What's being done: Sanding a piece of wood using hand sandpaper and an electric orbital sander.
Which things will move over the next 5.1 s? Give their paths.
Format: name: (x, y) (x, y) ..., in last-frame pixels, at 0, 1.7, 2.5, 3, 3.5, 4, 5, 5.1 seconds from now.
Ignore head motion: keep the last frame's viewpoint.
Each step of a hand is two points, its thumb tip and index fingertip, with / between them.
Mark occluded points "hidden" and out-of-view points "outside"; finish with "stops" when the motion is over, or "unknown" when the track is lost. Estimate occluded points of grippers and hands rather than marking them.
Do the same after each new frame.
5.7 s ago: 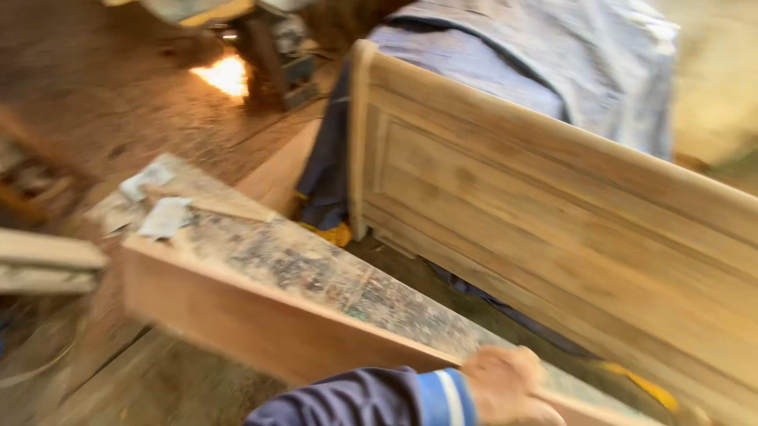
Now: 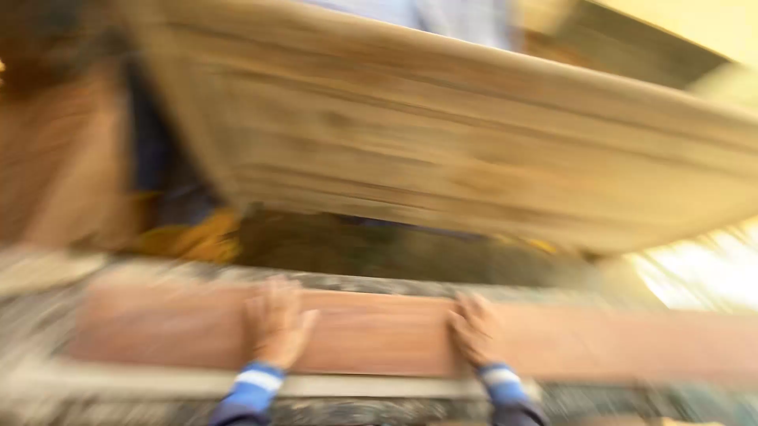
long reddish wooden plank: (415, 336) (405, 317) stops
teal electric orbital sander: hidden hidden (708, 395) (700, 417) (628, 368) (574, 346) (534, 336) (530, 336)
left hand: (313, 315)/(293, 283) (229, 350)/(212, 323) (371, 336)/(360, 307) (408, 346)/(404, 318) (516, 310)/(534, 290) (575, 327)/(555, 303) (541, 312)/(510, 321) (534, 312)/(504, 321)

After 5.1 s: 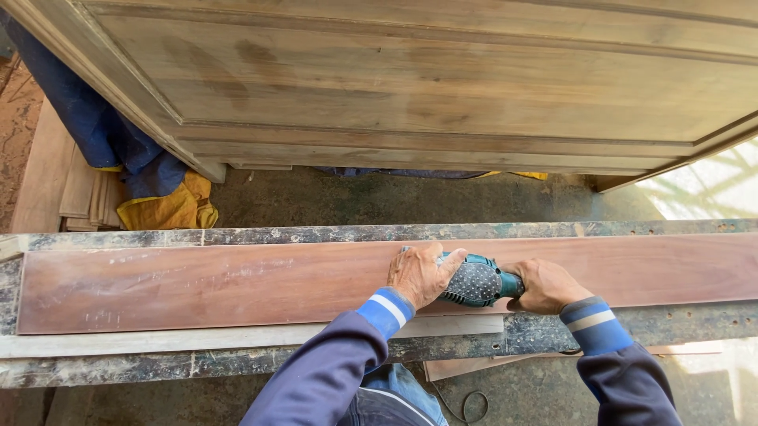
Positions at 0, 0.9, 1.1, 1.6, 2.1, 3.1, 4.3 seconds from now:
teal electric orbital sander: (471, 280) (433, 279) (410, 276) (363, 273) (321, 272) (269, 277) (136, 278)
left hand: (463, 254)/(439, 266) (404, 249)/(398, 258) (379, 247)/(374, 260) (326, 242)/(327, 251) (280, 240)/(285, 249) (226, 244)/(239, 257) (76, 246)/(102, 258)
right hand: (510, 307)/(500, 281) (473, 301)/(474, 281) (453, 298)/(456, 278) (401, 295)/(390, 261) (362, 294)/(354, 266) (311, 299)/(311, 278) (178, 294)/(184, 272)

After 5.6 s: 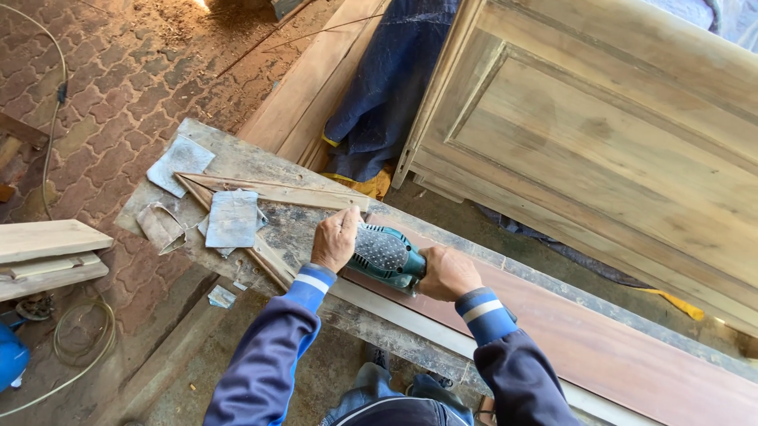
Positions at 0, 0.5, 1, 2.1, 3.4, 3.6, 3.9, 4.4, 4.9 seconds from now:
teal electric orbital sander: (381, 256) (420, 269) (572, 324) (747, 392) (602, 314) (574, 304) (535, 290) (489, 272) (446, 252)
left hand: (354, 207)/(360, 222) (400, 223)/(399, 235) (577, 282)/(551, 294) outside/(736, 361) (601, 279)/(582, 282) (573, 264)/(556, 272) (523, 236)/(511, 261) (473, 220)/(463, 233) (429, 202)/(423, 215)
right hand: (414, 286)/(419, 273) (449, 302)/(458, 289) (599, 361)/(589, 331) outside (628, 345)/(619, 325) (601, 333)/(593, 313) (564, 320)/(556, 299) (517, 303)/(512, 284) (474, 282)/(472, 263)

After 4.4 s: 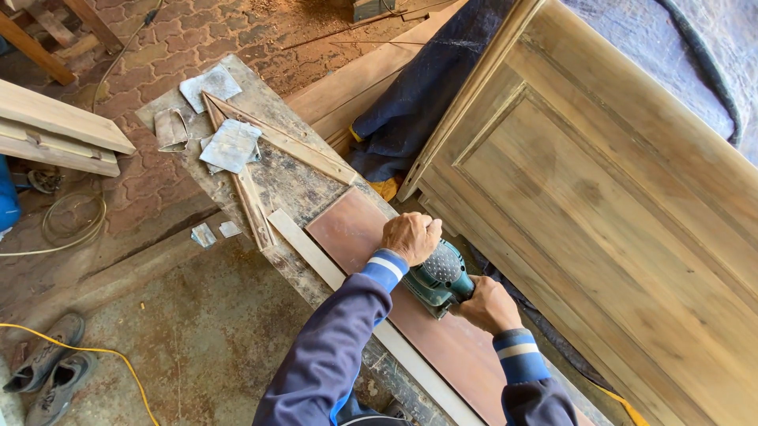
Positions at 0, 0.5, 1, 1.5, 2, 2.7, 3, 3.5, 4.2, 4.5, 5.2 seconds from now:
teal electric orbital sander: (438, 272) (405, 240) (377, 216) (359, 198) (368, 204) (450, 274) (485, 311) (538, 363) (534, 370) (512, 354) (464, 318)
left hand: (438, 218)/(429, 230) (405, 187)/(397, 201) (374, 164)/(370, 179) (355, 146)/(349, 163) (363, 150)/(357, 167) (451, 216)/(440, 229) (488, 255)/(474, 266) (546, 313)/(528, 320) (541, 322)/(522, 328) (516, 305)/(498, 312) (466, 268)/(452, 277)
right hand: (453, 309)/(457, 293) (420, 275)/(427, 259) (390, 253)/(398, 236) (373, 233)/(382, 221) (380, 239)/(388, 227) (463, 309)/(468, 298) (498, 349)/(503, 334) (550, 404)/(559, 389) (545, 410)/(551, 390) (526, 394)/(530, 375) (479, 358)/(484, 339)

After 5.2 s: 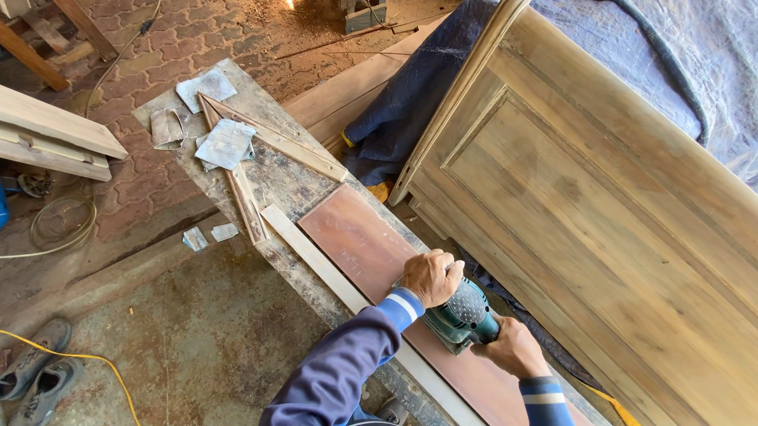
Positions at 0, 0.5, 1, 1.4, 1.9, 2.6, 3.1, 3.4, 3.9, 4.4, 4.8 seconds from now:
teal electric orbital sander: (459, 311) (431, 287) (404, 256) (383, 237) (367, 216) (356, 206) (393, 247) (440, 294) (538, 381) outside outside
left hand: (461, 262)/(448, 271) (433, 239)/(422, 248) (404, 208)/(395, 218) (381, 190)/(373, 201) (364, 169)/(356, 182) (351, 156)/(345, 170) (391, 200)/(383, 210) (442, 246)/(429, 254) (546, 331)/(527, 337) outside/(609, 423) outside
right hand: (474, 350)/(479, 332) (446, 324)/(453, 310) (419, 291)/(428, 280) (397, 272)/(403, 255) (382, 252)/(391, 240) (373, 241)/(382, 227) (407, 282)/(418, 271) (455, 331)/(463, 318) (552, 424)/(555, 402) outside outside

